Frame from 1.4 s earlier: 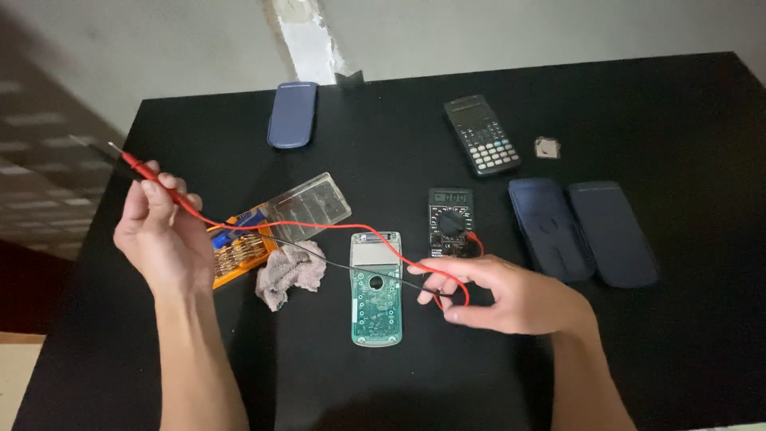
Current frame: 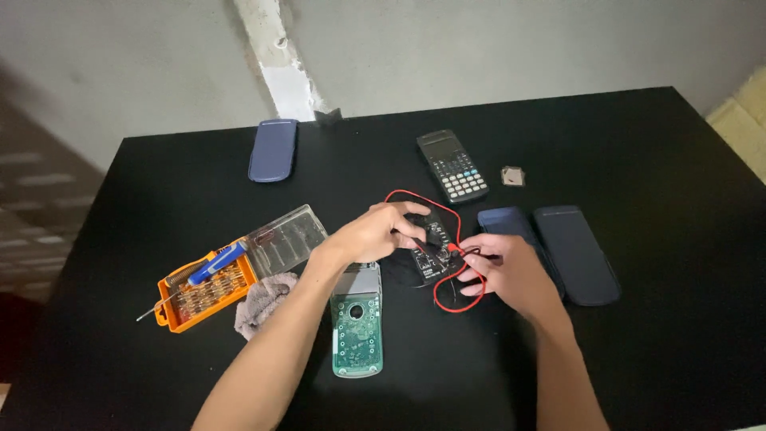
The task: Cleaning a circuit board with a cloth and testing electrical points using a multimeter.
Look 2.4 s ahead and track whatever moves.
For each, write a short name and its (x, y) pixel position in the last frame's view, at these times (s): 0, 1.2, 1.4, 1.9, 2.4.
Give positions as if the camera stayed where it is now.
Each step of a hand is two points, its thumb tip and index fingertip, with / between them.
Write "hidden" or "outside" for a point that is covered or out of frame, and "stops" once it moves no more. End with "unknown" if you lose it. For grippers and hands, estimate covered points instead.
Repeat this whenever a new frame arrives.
black digital multimeter: (431, 248) (359, 156) (361, 154) (358, 155) (361, 149)
red and black test leads: (455, 245) (386, 144) (387, 144) (386, 144) (383, 135)
left hand: (418, 244)/(436, 242) (362, 174)/(362, 158) (364, 176)/(362, 155) (367, 179)/(363, 156) (367, 170)/(355, 143)
right hand: (468, 261)/(458, 250) (430, 178)/(430, 134) (447, 204)/(454, 156) (474, 206)/(477, 171) (470, 209)/(470, 176)

